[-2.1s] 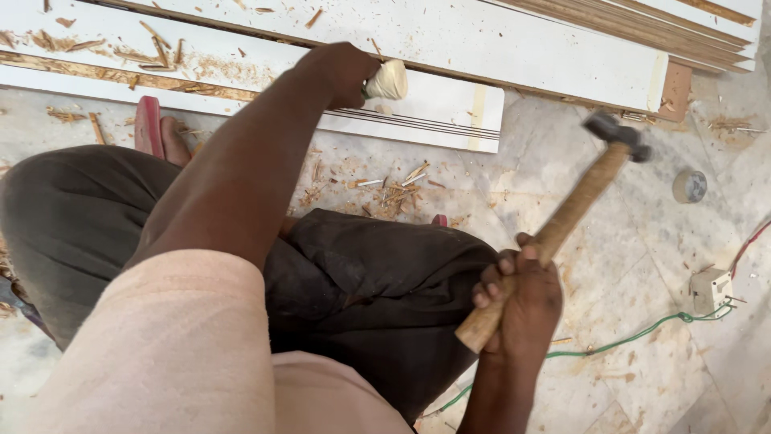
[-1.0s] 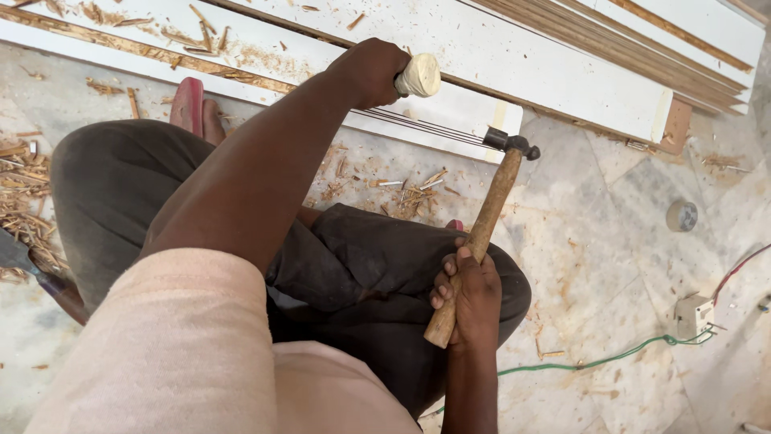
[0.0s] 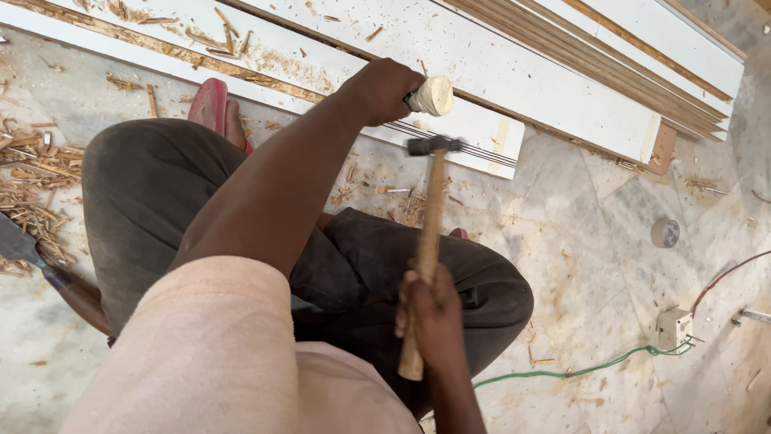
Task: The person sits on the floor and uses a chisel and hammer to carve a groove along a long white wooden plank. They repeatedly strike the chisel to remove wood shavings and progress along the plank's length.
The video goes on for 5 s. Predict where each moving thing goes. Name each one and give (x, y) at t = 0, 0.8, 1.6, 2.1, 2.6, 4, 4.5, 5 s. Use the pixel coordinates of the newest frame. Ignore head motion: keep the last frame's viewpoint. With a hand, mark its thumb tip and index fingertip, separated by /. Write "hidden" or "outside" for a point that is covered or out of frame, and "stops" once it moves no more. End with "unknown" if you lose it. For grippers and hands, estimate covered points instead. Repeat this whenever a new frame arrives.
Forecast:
ball-peen hammer with wooden handle: (429, 236) (471, 198) (473, 196) (451, 190) (458, 204) (519, 230) (502, 222) (490, 232)
chisel with cream-capped handle: (420, 98) (402, 67) (408, 80) (407, 85) (414, 97) (415, 97) (418, 119) (415, 124)
left hand: (402, 110)/(417, 96) (402, 90)/(403, 69) (401, 101)/(411, 75) (402, 105)/(413, 84) (397, 108)/(413, 94) (392, 112)/(413, 96) (395, 126)/(404, 120) (393, 131)/(402, 124)
right hand: (413, 276)/(411, 266) (437, 251)/(439, 238) (439, 253)/(442, 247) (428, 245)/(435, 231) (428, 247)/(433, 245) (498, 255)/(487, 248) (459, 256)/(461, 252) (452, 258)/(454, 243)

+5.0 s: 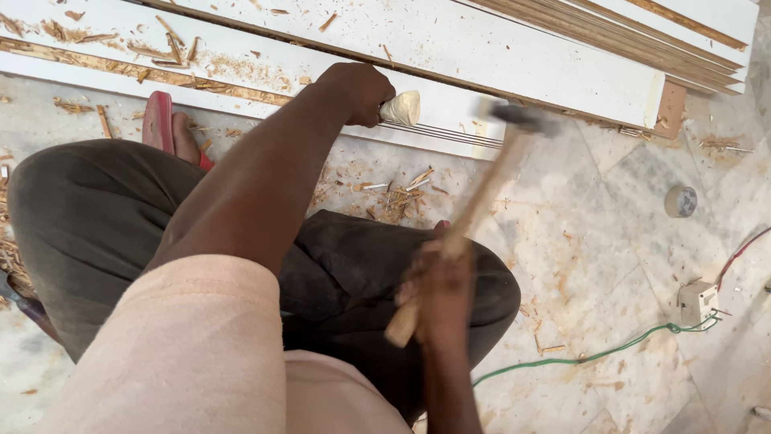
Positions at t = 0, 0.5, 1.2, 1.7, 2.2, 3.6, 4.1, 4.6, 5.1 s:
ball-peen hammer with wooden handle: (472, 213) (424, 224) (391, 240) (546, 226) (540, 224) (386, 244) (336, 250) stops
chisel with cream-capped handle: (393, 110) (387, 113) (325, 119) (390, 102) (387, 103) (369, 95) (377, 99) (349, 106) (289, 143)
left hand: (370, 121)/(380, 112) (362, 119)/(376, 116) (312, 112)/(316, 109) (365, 107)/(376, 101) (363, 109)/(375, 104) (347, 111)/(360, 94) (347, 95)/(373, 90) (318, 99)/(349, 95) (271, 147)/(299, 129)
right hand: (434, 246)/(437, 230) (399, 253)/(400, 246) (379, 262)/(373, 257) (511, 261)/(504, 249) (500, 265)/(496, 251) (378, 265)/(372, 262) (377, 342)/(334, 340) (440, 384)/(394, 364) outside/(462, 417)

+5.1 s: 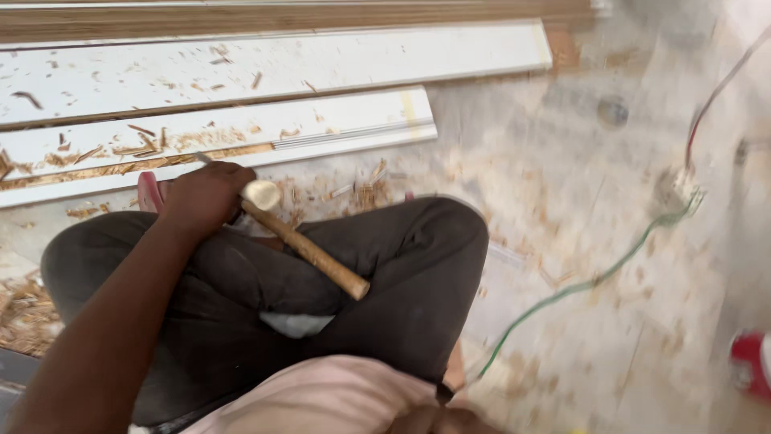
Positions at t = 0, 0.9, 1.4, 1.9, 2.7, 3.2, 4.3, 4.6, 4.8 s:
ball-peen hammer with wooden handle: (299, 245) (299, 245) (299, 245) (299, 245) (365, 228) (360, 226) stops
chisel with cream-capped handle: (247, 189) (276, 220) (277, 214) (269, 196) (286, 143) (319, 142) stops
black smartphone: hidden (420, 385) (417, 385) (416, 355) stops
left hand: (234, 195)/(251, 178) (266, 223)/(279, 214) (264, 220)/(280, 208) (271, 207)/(275, 178) (299, 153)/(294, 128) (327, 157)/(326, 133) (326, 153)/(320, 130) stops
right hand: (463, 335)/(426, 334) (461, 377)/(459, 363) (452, 408)/(438, 375) (361, 269)/(364, 252) (359, 232)/(353, 231) (353, 231)/(351, 231) stops

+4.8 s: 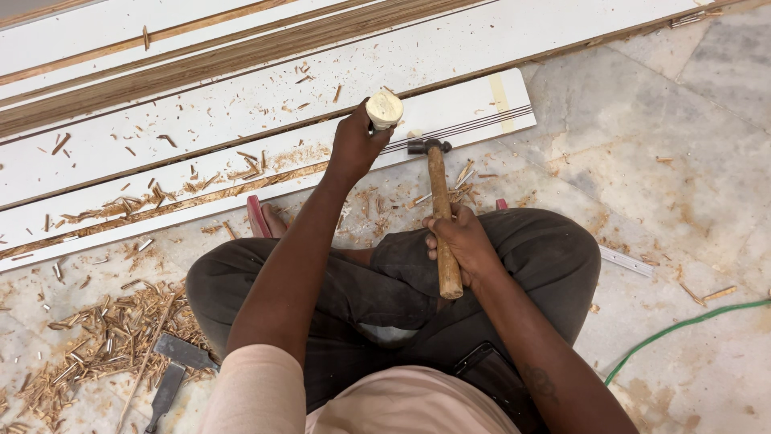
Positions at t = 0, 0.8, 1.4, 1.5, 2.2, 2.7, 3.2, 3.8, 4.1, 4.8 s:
ball-peen hammer with wooden handle: (441, 206) (516, 126) (450, 190) (478, 167) (581, 123) (503, 187) (541, 184) (465, 203) (575, 157) (523, 191)
chisel with cream-capped handle: (381, 117) (385, 122) (398, 114) (397, 113) (408, 121) (418, 123) (417, 122) (416, 124) (423, 125) (389, 106)
left hand: (393, 130)/(384, 106) (396, 132)/(388, 102) (406, 129)/(397, 104) (405, 131)/(397, 108) (406, 137)/(402, 123) (411, 141)/(405, 129) (400, 137)/(406, 124) (403, 141)/(412, 127) (405, 144)/(412, 131) (394, 128)/(390, 111)
right hand: (430, 222)/(440, 208) (473, 223)/(501, 177) (456, 221)/(472, 209) (469, 226)/(478, 215) (498, 214)/(505, 198) (472, 237)/(474, 232) (520, 226)/(526, 212) (454, 232)/(457, 232) (519, 208)/(526, 198) (498, 220)/(503, 218)

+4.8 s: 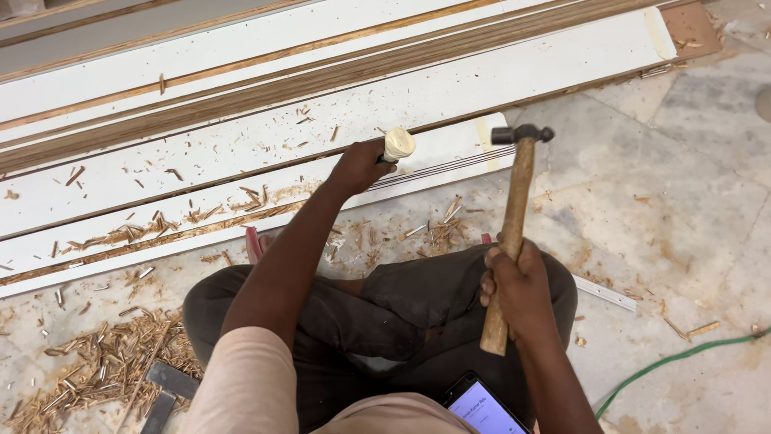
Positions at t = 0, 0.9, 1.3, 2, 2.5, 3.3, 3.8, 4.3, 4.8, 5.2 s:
ball-peen hammer with wooden handle: (513, 227) (471, 237) (459, 244) (441, 230) (481, 231) (456, 237) (463, 237) (480, 226) (491, 225) (473, 234)
chisel with cream-capped handle: (392, 151) (374, 158) (372, 161) (384, 156) (413, 157) (414, 159) (413, 164) (414, 161) (413, 167) (414, 168)
left hand: (396, 169)/(392, 155) (386, 172)/(382, 163) (383, 172)/(383, 163) (392, 170)/(385, 165) (409, 174)/(403, 164) (410, 176)/(409, 166) (406, 175)/(403, 167) (404, 177)/(402, 171) stops
right hand: (489, 251)/(494, 249) (456, 270)/(460, 258) (447, 280)/(450, 262) (437, 264)/(449, 240) (466, 260)/(470, 248) (446, 260)/(457, 248) (451, 260)/(453, 254) (471, 252)/(470, 244) (478, 244)/(479, 237) (460, 247)/(458, 244)

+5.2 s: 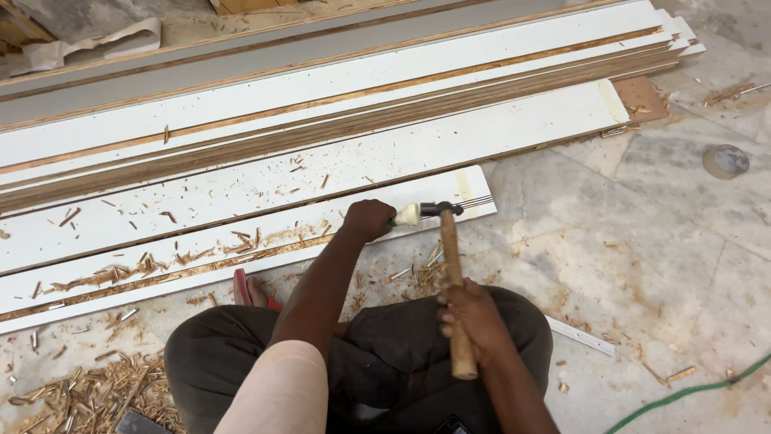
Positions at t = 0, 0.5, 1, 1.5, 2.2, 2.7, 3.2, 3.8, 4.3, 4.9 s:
ball-peen hammer with wooden handle: (455, 277) (500, 268) (502, 267) (493, 265) (491, 244) (445, 274) (441, 270) (459, 264) (493, 255) (444, 280)
chisel with cream-capped handle: (400, 218) (331, 201) (373, 195) (392, 199) (399, 202) (402, 204) (398, 208) (372, 212) (391, 210) (393, 215)
left hand: (387, 229)/(388, 222) (344, 208)/(340, 202) (380, 209)/(372, 197) (392, 215)/(394, 188) (396, 219)/(396, 208) (395, 221)/(394, 214) (391, 223)/(390, 217) (362, 230)/(360, 223) (385, 227)/(384, 217) (386, 228)/(384, 221)
right hand: (443, 289)/(442, 287) (486, 283)/(484, 280) (486, 282)/(488, 277) (477, 286)/(481, 275) (462, 286)/(471, 266) (425, 296)/(430, 294) (427, 296)/(431, 288) (447, 288)/(449, 284) (477, 279)/(481, 267) (430, 301)/(434, 297)

